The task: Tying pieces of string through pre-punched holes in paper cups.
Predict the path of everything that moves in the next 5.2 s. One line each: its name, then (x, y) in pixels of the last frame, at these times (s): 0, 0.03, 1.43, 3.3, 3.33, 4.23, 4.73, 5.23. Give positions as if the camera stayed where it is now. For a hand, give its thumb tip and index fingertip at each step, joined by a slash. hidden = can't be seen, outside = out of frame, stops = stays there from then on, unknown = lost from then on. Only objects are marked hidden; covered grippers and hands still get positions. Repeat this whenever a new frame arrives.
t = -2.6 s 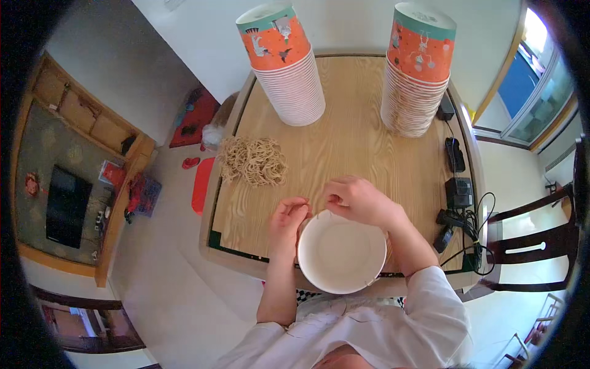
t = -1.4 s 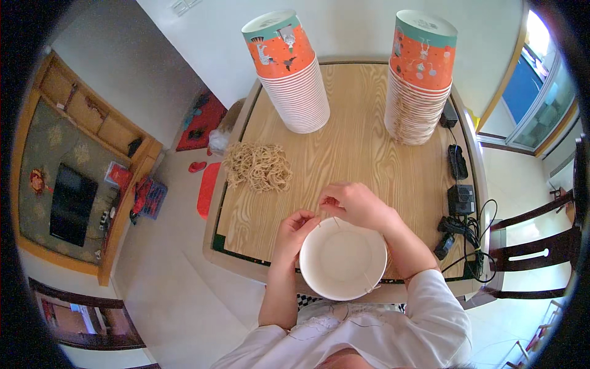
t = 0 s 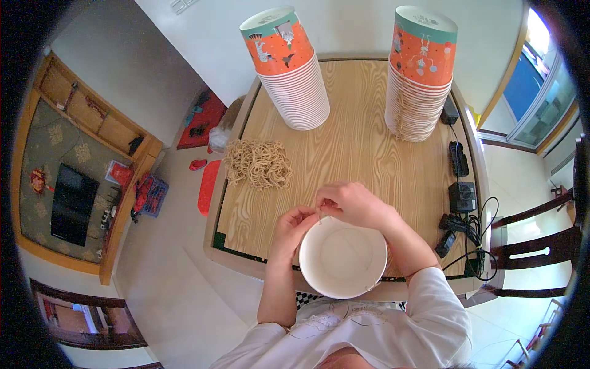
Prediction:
orange and teal paper cup: (343, 256) (343, 256) (345, 260) (280, 235) (277, 232) (323, 107) outside (436, 9)
piece of tan string: (320, 212) (320, 212) (354, 243) (283, 213) (282, 213) (359, 115) (509, 9) (439, 31)
left hand: (314, 215)/(315, 214) (315, 215)/(315, 215) (312, 229)/(316, 226) (262, 244)/(260, 238) (260, 244)/(257, 233) (314, 161)/(283, 123) outside (414, 30)/outside
right hand: (326, 209)/(324, 204) (326, 208)/(325, 203) (332, 204)/(327, 197) (339, 205)/(326, 193) (340, 204)/(326, 190) (396, 115)/(398, 67) unknown

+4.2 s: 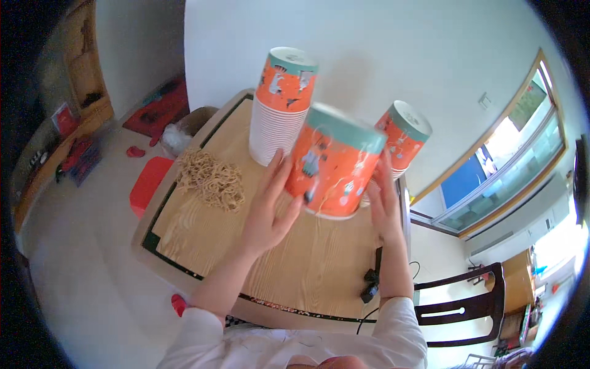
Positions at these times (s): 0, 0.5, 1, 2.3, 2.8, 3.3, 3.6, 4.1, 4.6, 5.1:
orange and teal paper cup: (336, 162) (473, 122) (424, 117) (403, 137) stops
orange and teal paper cup: (288, 80) (288, 80) (288, 80) (289, 81) (292, 74) (291, 172) (268, 242) (289, 248) (284, 246) (281, 238)
piece of tan string: (346, 175) (482, 136) (418, 131) hidden hidden hidden hidden hidden hidden hidden
piece of tan string: hidden hidden hidden hidden hidden hidden hidden hidden (183, 162) (124, 182)
left hand: (298, 198)/(286, 158) (458, 126)/(466, 95) (401, 124)/(405, 98) (292, 140)/(294, 128) (296, 136)/(294, 130) (244, 188)/(234, 165) (232, 242)/(235, 238) (201, 206)/(197, 204) (181, 157)/(179, 159) (122, 89)/(126, 97)
right hand: (368, 184)/(383, 150) (475, 160)/(494, 150) (431, 146)/(450, 131) (310, 78)/(313, 63) (316, 56)/(320, 50) (350, 152)/(350, 146) (299, 207)/(295, 202) (309, 219)/(309, 216) stops

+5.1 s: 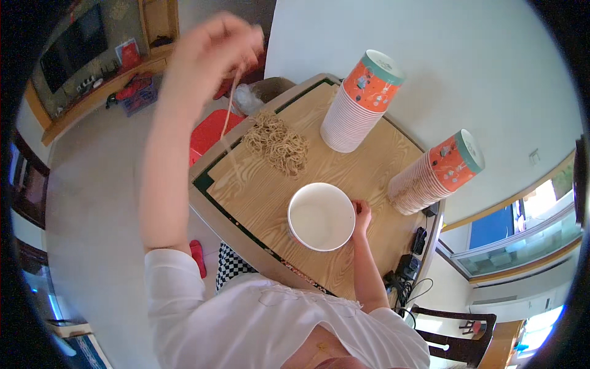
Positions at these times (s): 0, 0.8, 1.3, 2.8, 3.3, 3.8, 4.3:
piece of tan string: (228, 115) (325, 212) (362, 207) (354, 214) (346, 214) (348, 215) (351, 214)
left hand: (254, 38)/(253, 45) (316, 206)/(313, 207) (359, 207)/(361, 195) (350, 214)/(350, 211) (341, 216)/(345, 216) stops
right hand: (354, 203)/(355, 203) (336, 226)/(335, 220) (355, 219)/(356, 214) (363, 214)/(362, 212) (359, 216)/(360, 207) (358, 216)/(359, 207) (361, 219)/(358, 213)

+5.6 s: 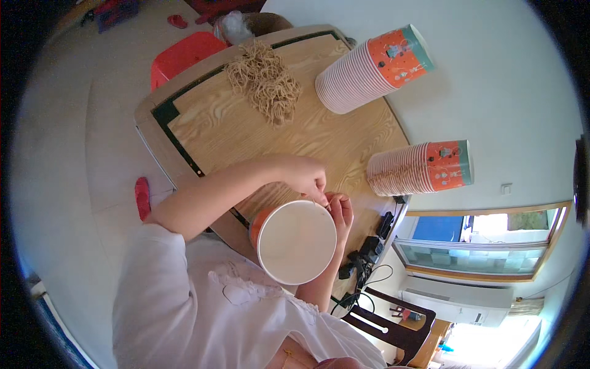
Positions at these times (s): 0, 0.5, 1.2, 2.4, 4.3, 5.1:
orange and teal paper cup: (294, 241) (283, 254) (284, 256) (288, 257) stops
piece of tan string: (325, 203) (306, 202) (308, 207) (311, 209) (299, 209) (309, 201)
left hand: (315, 208)/(305, 196) (310, 211)/(309, 212) (307, 211)/(305, 207) (307, 211)/(306, 208) (297, 213)/(296, 206) (307, 193)/(306, 189)
right hand: (335, 198)/(332, 199) (322, 194)/(313, 190) (316, 200)/(317, 200) (321, 201)/(318, 202) (308, 210)/(306, 207) (307, 205)/(306, 205)

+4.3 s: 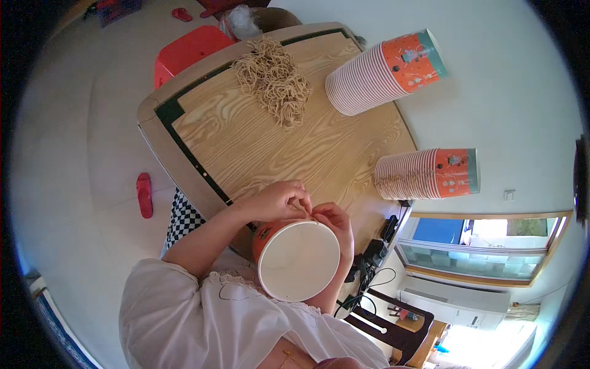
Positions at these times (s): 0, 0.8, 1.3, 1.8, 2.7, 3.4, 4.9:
piece of tan string: (308, 214) (319, 206) (322, 214) (323, 209) (318, 211) (323, 208) (311, 207)
left hand: (306, 219)/(306, 211) (318, 199)/(317, 195) (313, 220)/(321, 217) (314, 223)/(313, 217) (317, 199)/(323, 206) (316, 206)/(315, 208) (315, 196)/(319, 195)
right hand: (317, 215)/(315, 212) (317, 210)/(316, 210) (321, 208)/(322, 208) (332, 207)/(333, 207) (328, 215)/(330, 211) (332, 206)/(332, 204) (322, 213)/(322, 209)

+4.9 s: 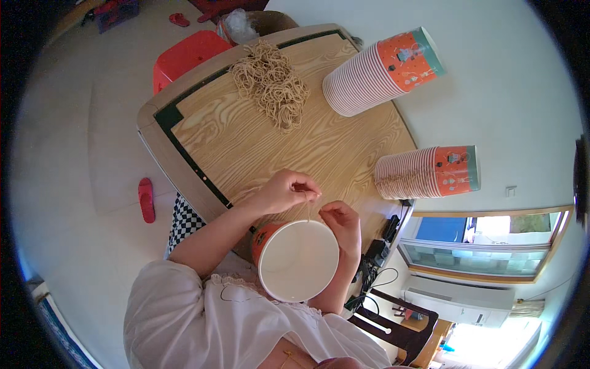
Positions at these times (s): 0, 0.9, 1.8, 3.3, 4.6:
left hand: (314, 198)/(318, 196) (296, 223)/(303, 215) (298, 220)/(306, 216) (309, 217)/(313, 214) (307, 213)/(308, 211)
right hand: (321, 214)/(321, 210) (332, 215)/(333, 213) (314, 216)/(317, 214) stops

